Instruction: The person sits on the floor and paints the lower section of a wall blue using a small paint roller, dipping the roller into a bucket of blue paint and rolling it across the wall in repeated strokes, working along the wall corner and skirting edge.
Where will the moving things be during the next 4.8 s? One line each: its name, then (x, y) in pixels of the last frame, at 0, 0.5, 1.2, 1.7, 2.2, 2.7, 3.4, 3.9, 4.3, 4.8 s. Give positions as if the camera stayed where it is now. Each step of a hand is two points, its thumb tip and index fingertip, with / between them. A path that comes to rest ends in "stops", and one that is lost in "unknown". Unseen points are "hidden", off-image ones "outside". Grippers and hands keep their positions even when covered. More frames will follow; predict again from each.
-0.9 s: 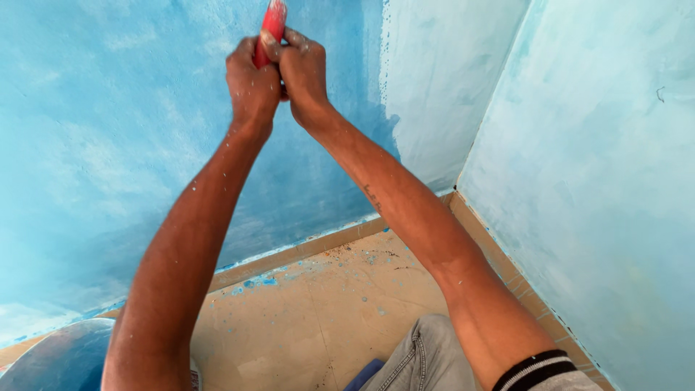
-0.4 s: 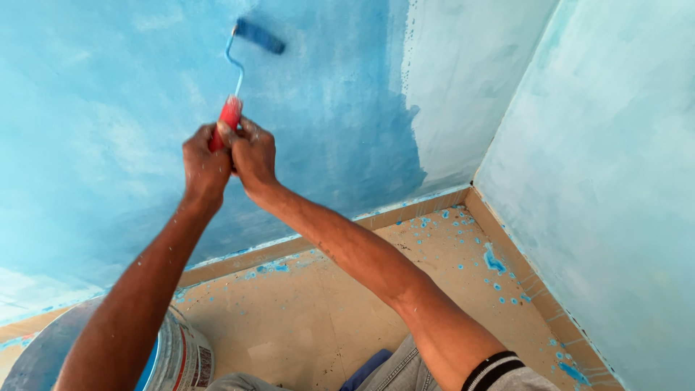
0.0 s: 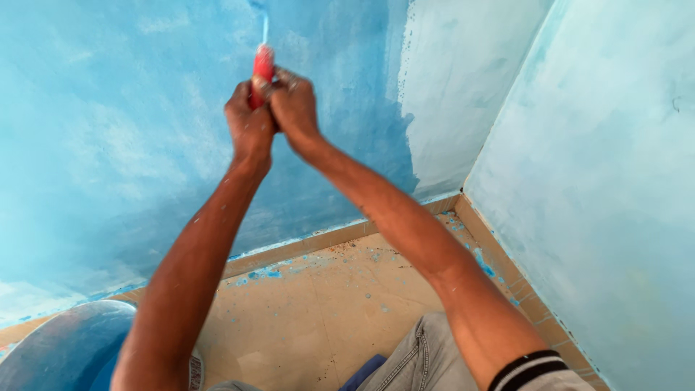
small paint roller with red handle: (265, 49) (290, 120) (248, 57) (271, 137) (286, 78) (306, 145) (278, 183) (302, 160) (295, 135) (281, 124)
left hand: (267, 98)/(269, 86) (305, 160)/(302, 146) (257, 112)/(256, 95) (289, 171)/(286, 157) (316, 113)/(311, 98) (314, 169)/(315, 156) (283, 212)/(280, 198) (321, 191)/(317, 177) (322, 164)/(316, 150) (304, 142)/(303, 129)
right hand: (257, 82)/(257, 73) (291, 147)/(294, 133) (246, 95)/(246, 85) (273, 162)/(277, 143) (299, 107)/(301, 89) (305, 168)/(309, 151) (273, 204)/(277, 192) (305, 185)/(308, 171) (311, 162)/(315, 152) (296, 146)/(303, 138)

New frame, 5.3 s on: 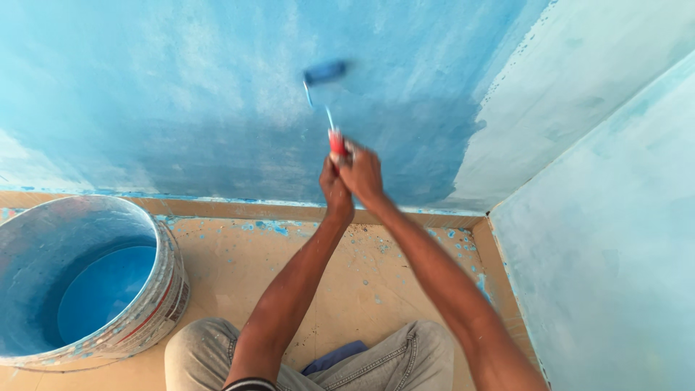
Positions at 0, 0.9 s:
small paint roller with red handle: (333, 130) (330, 94)
left hand: (345, 155)/(344, 139) (316, 134)/(319, 113)
right hand: (332, 156)/(336, 137) (313, 120)/(315, 110)

